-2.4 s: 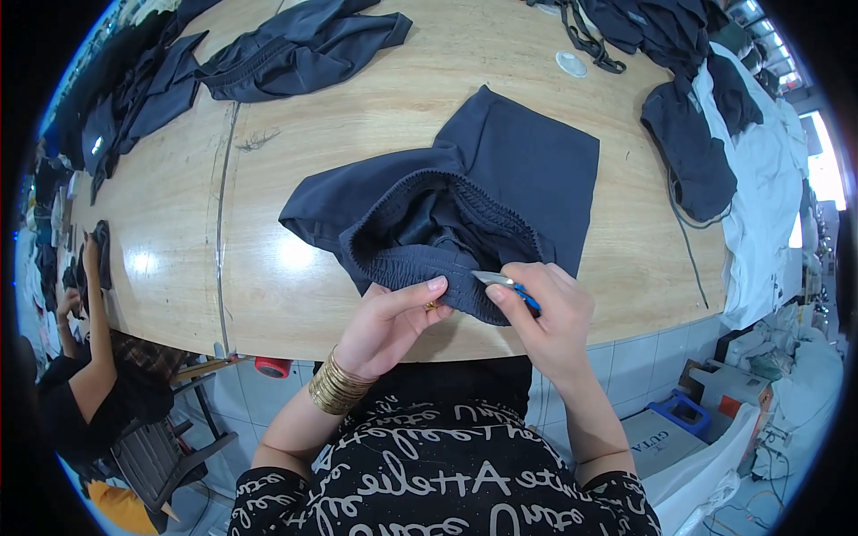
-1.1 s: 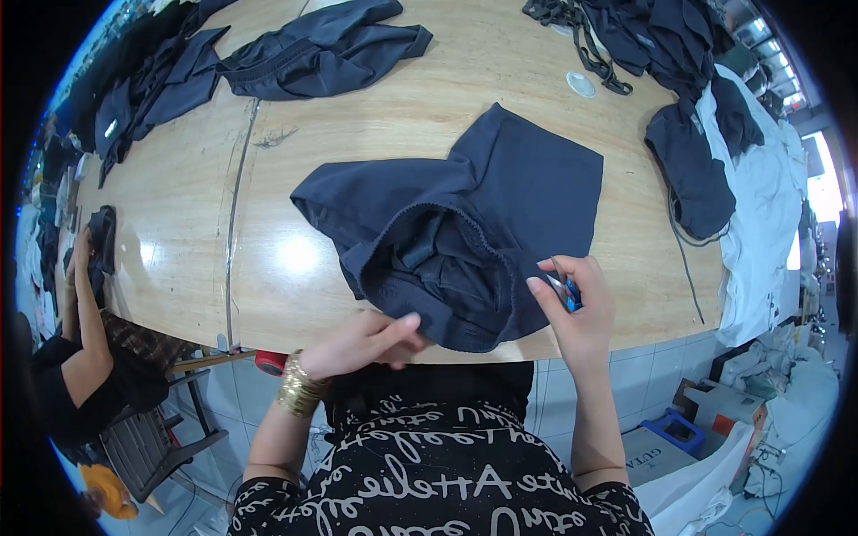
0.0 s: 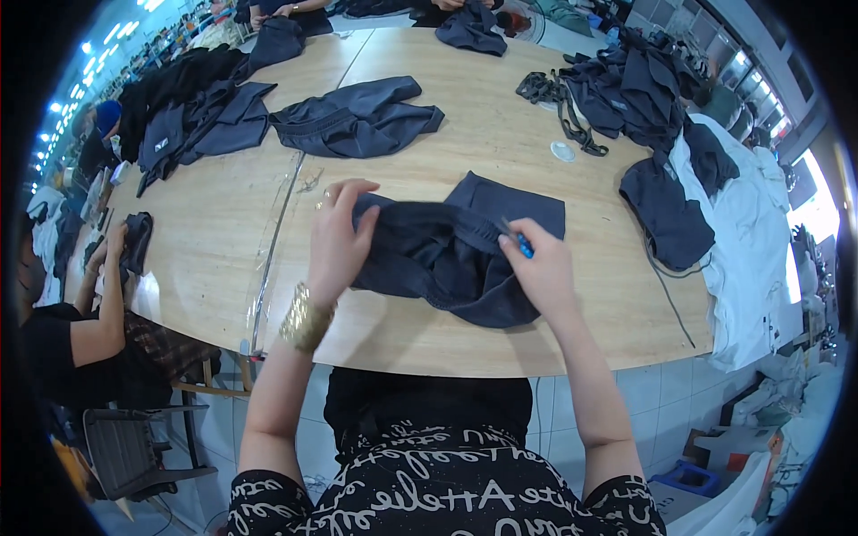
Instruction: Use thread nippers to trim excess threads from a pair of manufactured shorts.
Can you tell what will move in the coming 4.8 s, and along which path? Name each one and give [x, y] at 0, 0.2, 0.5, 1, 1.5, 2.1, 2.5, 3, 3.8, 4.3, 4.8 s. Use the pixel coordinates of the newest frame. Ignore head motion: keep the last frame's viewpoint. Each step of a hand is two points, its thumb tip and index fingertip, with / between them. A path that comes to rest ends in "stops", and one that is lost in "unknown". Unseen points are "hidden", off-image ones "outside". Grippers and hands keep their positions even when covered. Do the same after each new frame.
blue-handled thread nippers: [519, 240] [510, 276] [497, 291] [509, 288] [483, 289] [476, 285] [476, 287] [474, 286] [482, 304] [470, 295] [502, 285]
dark navy shorts: [456, 251] [450, 257] [449, 261] [451, 264] [446, 263] [445, 265] [445, 267] [446, 269] [440, 262] stops
left hand: [376, 202]/[371, 191] [424, 325]/[426, 336] [429, 285]/[437, 282] [429, 286]/[429, 275] [427, 284]/[430, 273] [434, 279]/[442, 275] [434, 281]/[440, 273] [435, 282]/[441, 274] [408, 261]/[418, 253] [422, 282]/[423, 270] [433, 290]/[429, 276]
right hand: [504, 238]/[514, 234] [491, 270]/[498, 264] [475, 287]/[484, 275] [502, 289]/[508, 271] [466, 296]/[478, 279] [465, 294]/[477, 275] [469, 294]/[480, 274] [467, 292]/[480, 276] [465, 307]/[475, 283] [449, 298]/[461, 287] [481, 286]/[492, 286]

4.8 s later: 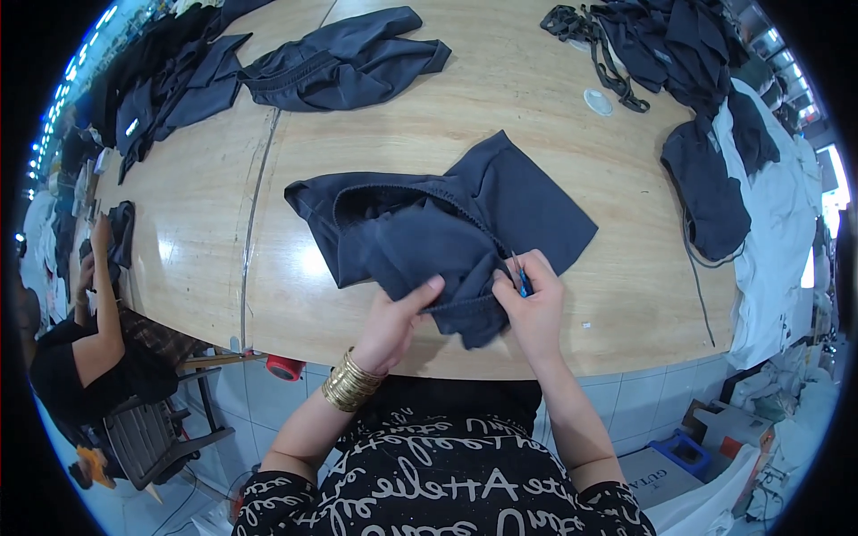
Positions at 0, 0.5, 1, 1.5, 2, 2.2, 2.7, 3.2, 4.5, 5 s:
blue-handled thread nippers: [520, 277] [531, 293] [529, 283] [516, 313] [497, 313] [495, 310] [503, 342] [529, 262] hidden [739, 313]
dark navy shorts: [441, 237] [426, 248] [427, 252] [429, 254] [427, 256] [428, 257] [435, 257] [421, 262] [661, 44] [707, 196]
left hand: [435, 281]/[432, 258] [400, 246]/[424, 235] [436, 279]/[428, 243] [449, 279]/[441, 246] [449, 282]/[442, 251] [449, 281]/[440, 250] [392, 272]/[402, 250] [302, 251]/[302, 233] unknown
right hand: [494, 277]/[508, 277] [494, 289]/[505, 274] [507, 286]/[521, 281] [502, 312]/[523, 291] [484, 324]/[505, 302] [487, 321]/[507, 302] [482, 328]/[485, 307] [501, 257]/[503, 254] unknown

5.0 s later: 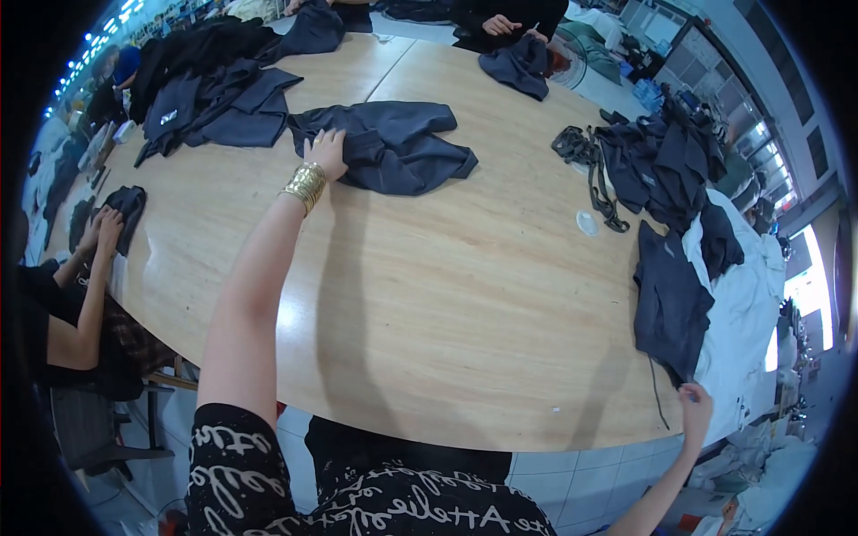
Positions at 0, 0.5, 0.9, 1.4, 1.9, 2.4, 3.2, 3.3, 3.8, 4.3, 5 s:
blue-handled thread nippers: [692, 395] [610, 338] [506, 333] [530, 345] [562, 377] [561, 374] [564, 359] [637, 377] [639, 412] [553, 430] [483, 386]
dark navy shorts: [383, 146] [423, 218] [428, 266] [431, 268] [439, 265] [439, 265] [436, 288] [435, 288] [440, 289] [440, 289] [465, 295]
dark drawstring cord: [656, 394] [656, 394] [656, 394] [656, 394] [656, 394] [656, 394] [656, 394] [656, 394] [644, 382] [607, 387] [628, 353]
left hand: [342, 149]/[342, 132] [434, 328]/[443, 314] [389, 344]/[394, 297] [422, 338]/[422, 311] [441, 349]/[443, 346] [460, 374]/[484, 355] [388, 330]/[380, 329] [382, 332]/[375, 330] [387, 330]/[380, 325] [389, 331]/[381, 323] [402, 327]/[398, 325]
right hand: [683, 391]/[686, 385] [597, 330]/[601, 324] [506, 333]/[503, 311] [507, 336]/[507, 337] [545, 373]/[548, 366] [555, 373]/[562, 358] [558, 356]/[561, 344] [633, 372]/[639, 364] [633, 410]/[634, 403] [553, 434]/[561, 419] [483, 381]/[493, 355]

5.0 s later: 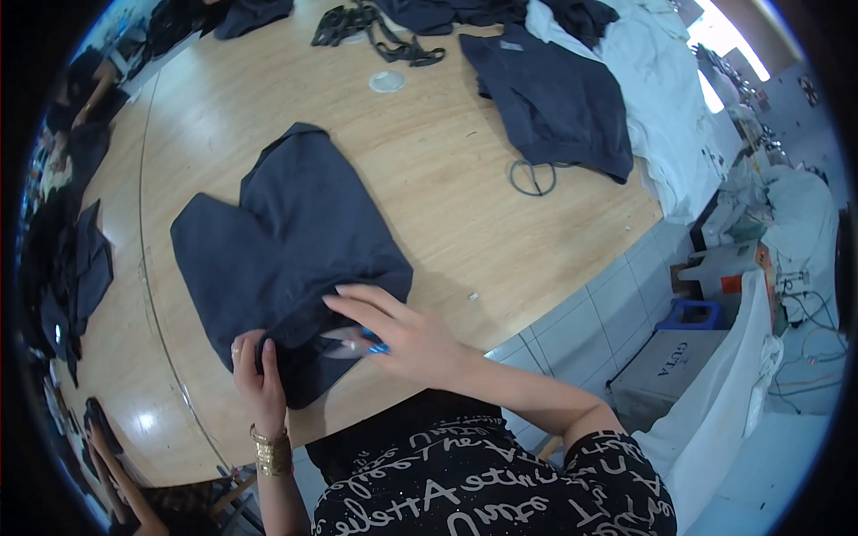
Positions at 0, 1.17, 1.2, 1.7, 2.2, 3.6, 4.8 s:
blue-handled thread nippers: [359, 343] [430, 268] [434, 285] [409, 282] [463, 284] [340, 312] [352, 290]
dark navy shorts: [292, 263] [270, 278] [272, 277] [288, 268] [284, 262] [273, 271] [300, 305]
left hand: [264, 340]/[264, 339] [264, 328]/[262, 326] [269, 332]/[266, 329] [363, 335]/[352, 305] [363, 332]/[348, 296] [301, 374]/[319, 352] [289, 332]/[305, 325]
right hand: [358, 336]/[342, 307] [393, 281]/[397, 258] [401, 297]/[403, 272] [390, 295]/[391, 262] [435, 285]/[437, 290] [323, 335]/[335, 322] [326, 304]/[342, 314]

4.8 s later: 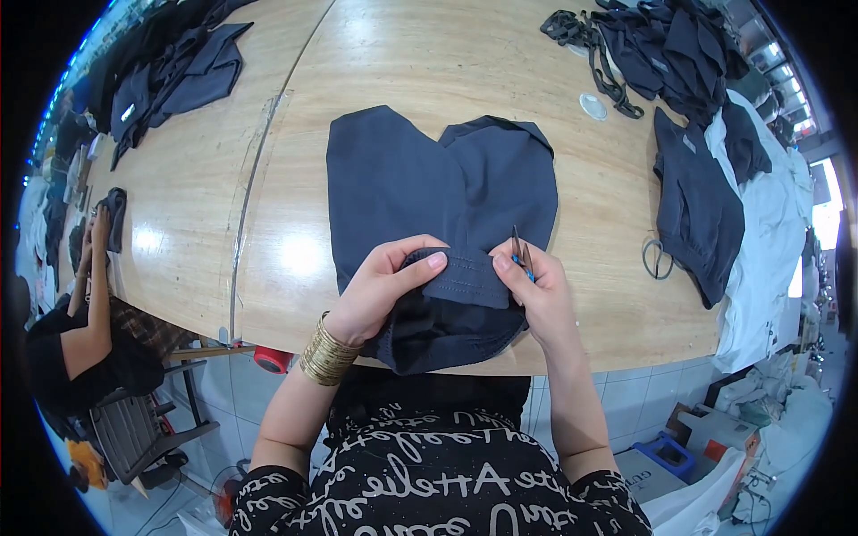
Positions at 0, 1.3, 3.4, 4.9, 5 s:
blue-handled thread nippers: [523, 259] [563, 285] [505, 301] [494, 308] [493, 306]
left hand: [440, 256]/[455, 260] [442, 264]/[459, 268] [432, 261]/[439, 269] [453, 271]/[452, 271] [452, 271]/[451, 271]
right hand: [494, 255]/[493, 272] [537, 258]/[540, 268] [482, 309]/[493, 300] stops

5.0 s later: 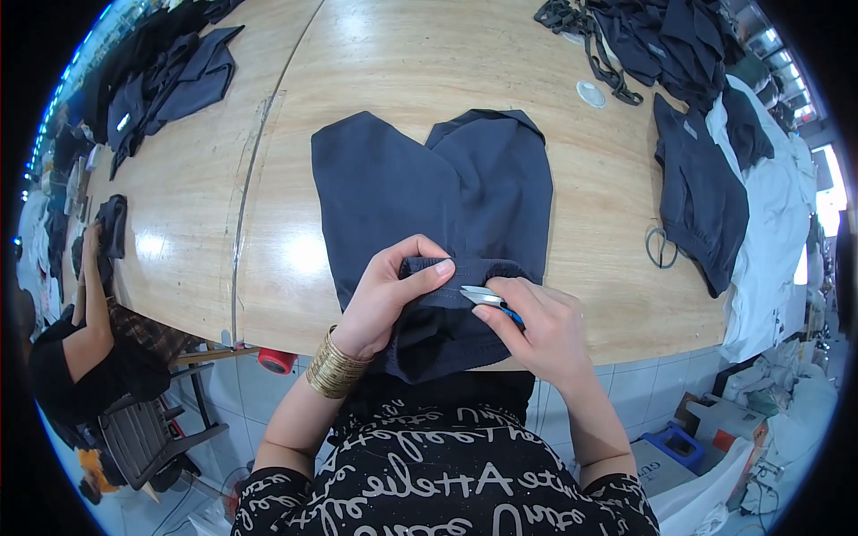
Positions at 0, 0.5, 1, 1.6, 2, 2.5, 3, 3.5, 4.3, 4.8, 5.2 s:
blue-handled thread nippers: [493, 300] [527, 293] [546, 333] [561, 308] [486, 342] [502, 300] [481, 290] [478, 287] [489, 293] [561, 175] [586, 222]
dark navy shorts: [434, 240] [434, 241] [437, 229] [440, 226] [425, 223] [419, 228] [410, 231] [408, 230] [413, 228] [428, 252] [437, 258]
left hand: [450, 266]/[449, 266] [449, 270]/[447, 268] [363, 266]/[367, 251] [456, 382]/[474, 358] [410, 252]/[417, 232] [419, 275]/[421, 246] [424, 277]/[426, 251] [429, 278]/[429, 254] [434, 283]/[438, 265] [383, 370]/[411, 360] [448, 187]/[465, 159]
right hand: [482, 310]/[495, 290] [499, 290]/[511, 274] [530, 298]/[532, 295] [537, 288]/[535, 279] [483, 337]/[474, 316] [476, 312]/[497, 285] [465, 303]/[488, 281] [468, 299]/[489, 282] [477, 303]/[495, 284] [550, 177]/[563, 163] [541, 222]/[538, 203]

